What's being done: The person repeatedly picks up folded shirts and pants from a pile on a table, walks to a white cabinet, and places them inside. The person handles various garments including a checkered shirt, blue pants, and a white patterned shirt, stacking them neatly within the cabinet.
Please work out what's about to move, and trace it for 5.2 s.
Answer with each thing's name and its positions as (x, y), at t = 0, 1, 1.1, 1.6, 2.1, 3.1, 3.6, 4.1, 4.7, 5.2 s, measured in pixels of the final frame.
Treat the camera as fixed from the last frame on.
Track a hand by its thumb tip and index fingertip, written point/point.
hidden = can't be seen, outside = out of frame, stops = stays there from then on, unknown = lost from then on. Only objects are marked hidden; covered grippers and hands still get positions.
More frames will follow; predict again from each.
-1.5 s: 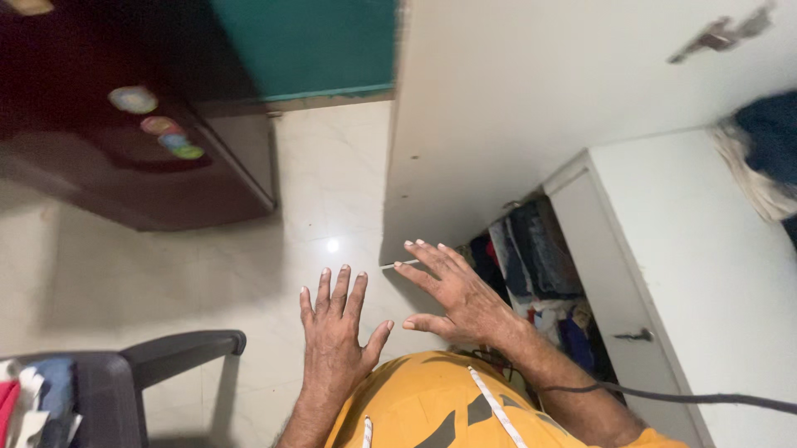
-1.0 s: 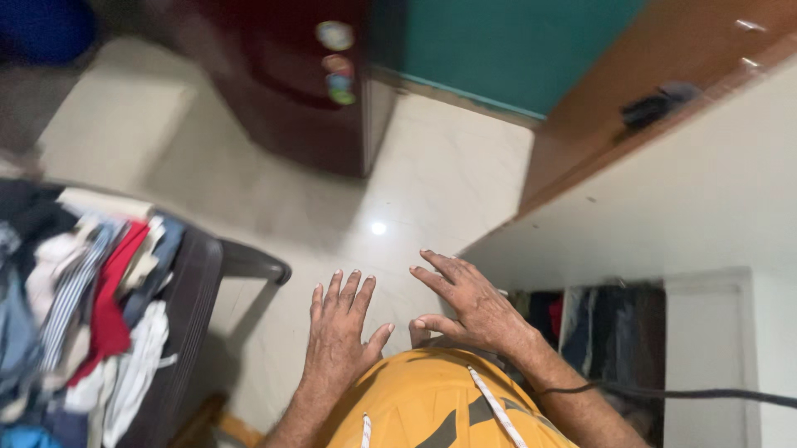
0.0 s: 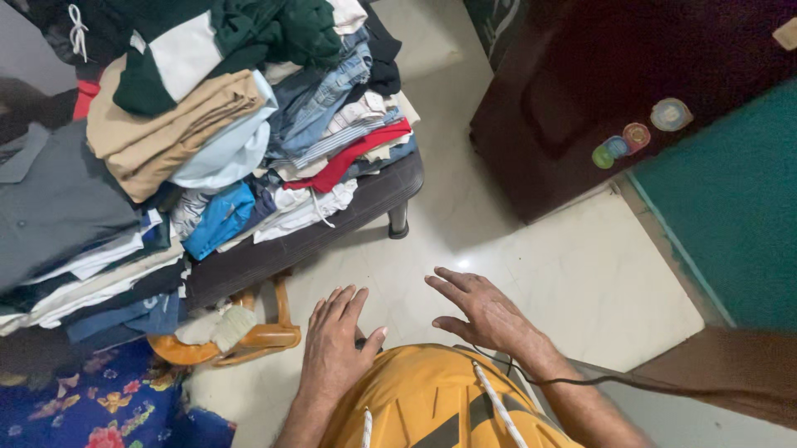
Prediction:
dark green and white shirt: (218, 47) (218, 47) (218, 47) (213, 34) (214, 29) outside (291, 65) (494, 232) (620, 383) outside
left hand: (381, 333)/(361, 291) (233, 103)/(175, 26) (238, 92)/(176, 9) (249, 86)/(183, 25) (237, 77)/(190, 30) (120, 21)/outside (246, 113)/(239, 53) (436, 264)/(467, 218) (549, 348)/(612, 346) (581, 388)/(661, 434)
right hand: (438, 325)/(430, 278) (282, 80)/outside (263, 66)/outside (267, 69)/(232, 5) (272, 58)/(240, 7) (207, 12)/outside (333, 119)/(321, 90) (500, 308)/(516, 276) (588, 438)/(628, 422) outside

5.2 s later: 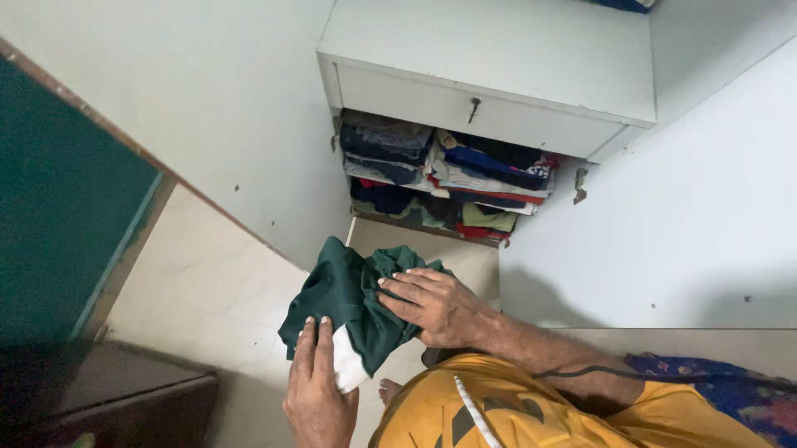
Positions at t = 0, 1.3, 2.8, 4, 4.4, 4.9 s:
dark green and white shirt: (352, 305) outside outside outside outside hidden
left hand: (343, 375)/(323, 319) (451, 20)/outside outside (415, 81)/(400, 56) (421, 145)/(394, 127) (377, 264)/(342, 259)
right hand: (419, 323)/(382, 298) (532, 20)/outside outside (444, 40)/(432, 19) (431, 88)/(407, 74) (386, 226)/(352, 218)

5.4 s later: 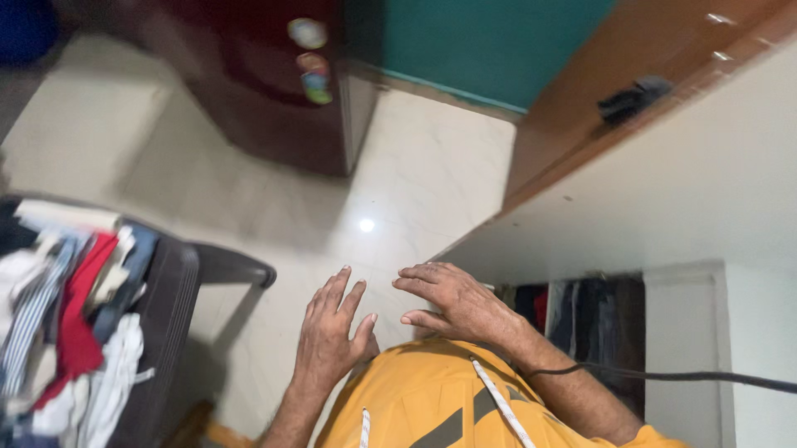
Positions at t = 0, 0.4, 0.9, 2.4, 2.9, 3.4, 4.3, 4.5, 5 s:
left hand: (372, 321)/(362, 283) (351, 344)/(323, 315) (295, 407)/(255, 390) outside outside outside outside outside outside
right hand: (406, 324)/(399, 283) (373, 326)/(351, 295) (313, 378)/(284, 352) outside outside outside outside outside outside

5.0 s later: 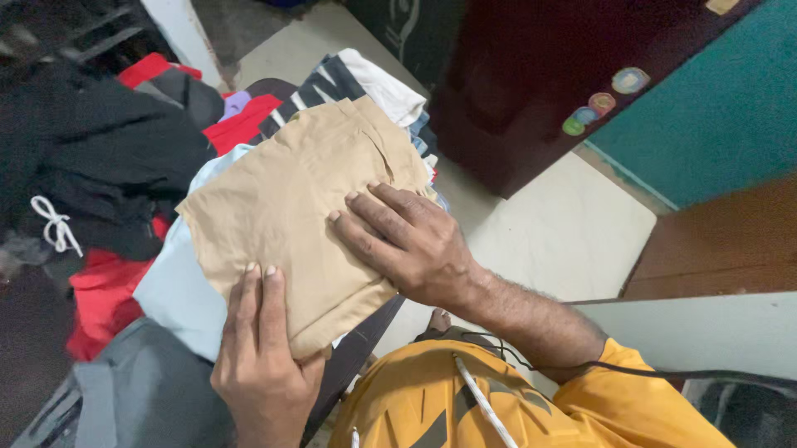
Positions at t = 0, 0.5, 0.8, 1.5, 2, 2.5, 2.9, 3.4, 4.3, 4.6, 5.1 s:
folded tan pants: (309, 221) (489, 200) (611, 225) (745, 281) (770, 326) outside outside outside outside outside outside
left hand: (332, 322)/(273, 270) (466, 295)/(454, 235) (559, 302)/(586, 240) (670, 299)/(730, 267) (696, 300)/(764, 299) (760, 379)/outside outside outside outside outside outside
right hand: (363, 242)/(338, 217) (535, 233)/(539, 206) (656, 258)/(668, 231) (776, 322)/(796, 300) (786, 359)/outside outside outside outside unknown

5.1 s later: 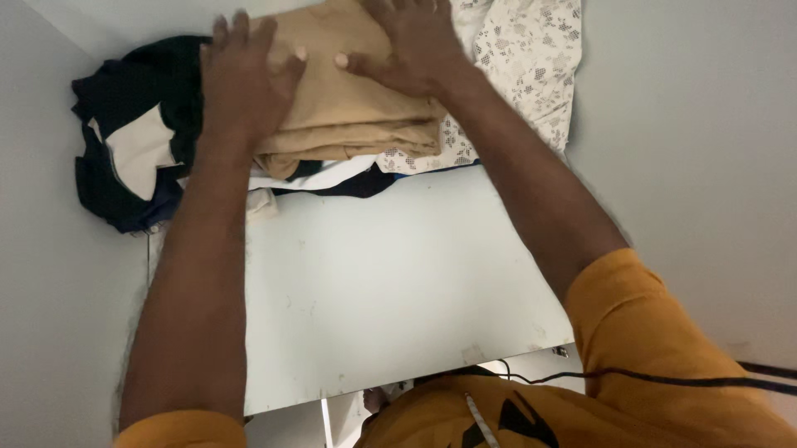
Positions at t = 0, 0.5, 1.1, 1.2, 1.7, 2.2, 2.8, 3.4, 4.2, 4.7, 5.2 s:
folded tan pants: (346, 87) (343, 93) (349, 104) (349, 104) (349, 104) (349, 104) (349, 104) hidden hidden hidden hidden
left hand: (304, 65)/(271, 26) (320, 102)/(287, 63) (319, 253)/(290, 205) (315, 305)/(283, 261) (308, 413)/(278, 378) outside outside outside outside outside outside
right hand: (343, 75)/outside (342, 109)/(359, 44) (352, 225)/(356, 147) (352, 288)/(348, 215) (320, 419)/(301, 352) outside/(299, 416) outside outside outside outside outside

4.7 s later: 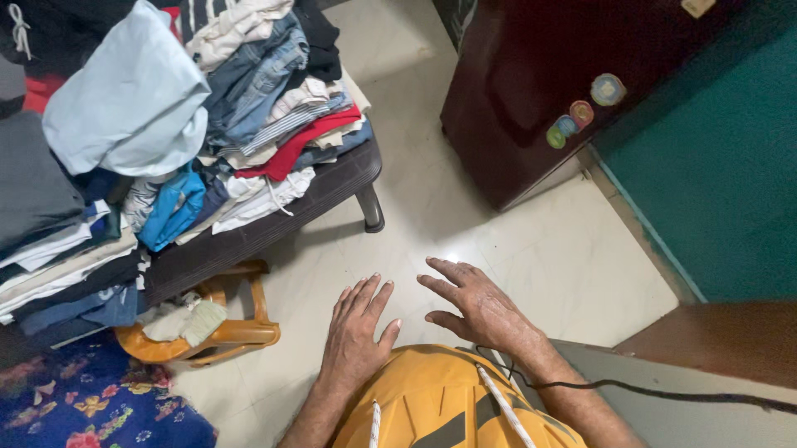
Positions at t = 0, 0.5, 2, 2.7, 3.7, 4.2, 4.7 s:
folded light blue shirt: (127, 100) (127, 100) (111, 90) (110, 91) (129, 101) (114, 105) (150, 103)
left hand: (397, 325)/(388, 284) (275, 279)/(257, 239) (154, 147)/(85, 86) (123, 121)/(95, 94) (39, 126)/(30, 111) outside/(32, 115) (69, 123)/(26, 114)
right hand: (430, 320)/(422, 281) (314, 265)/(297, 229) (106, 104)/(76, 60) (71, 77)/(101, 34) (99, 62)/(112, 44) (39, 54)/(67, 31) (110, 54)/(139, 51)

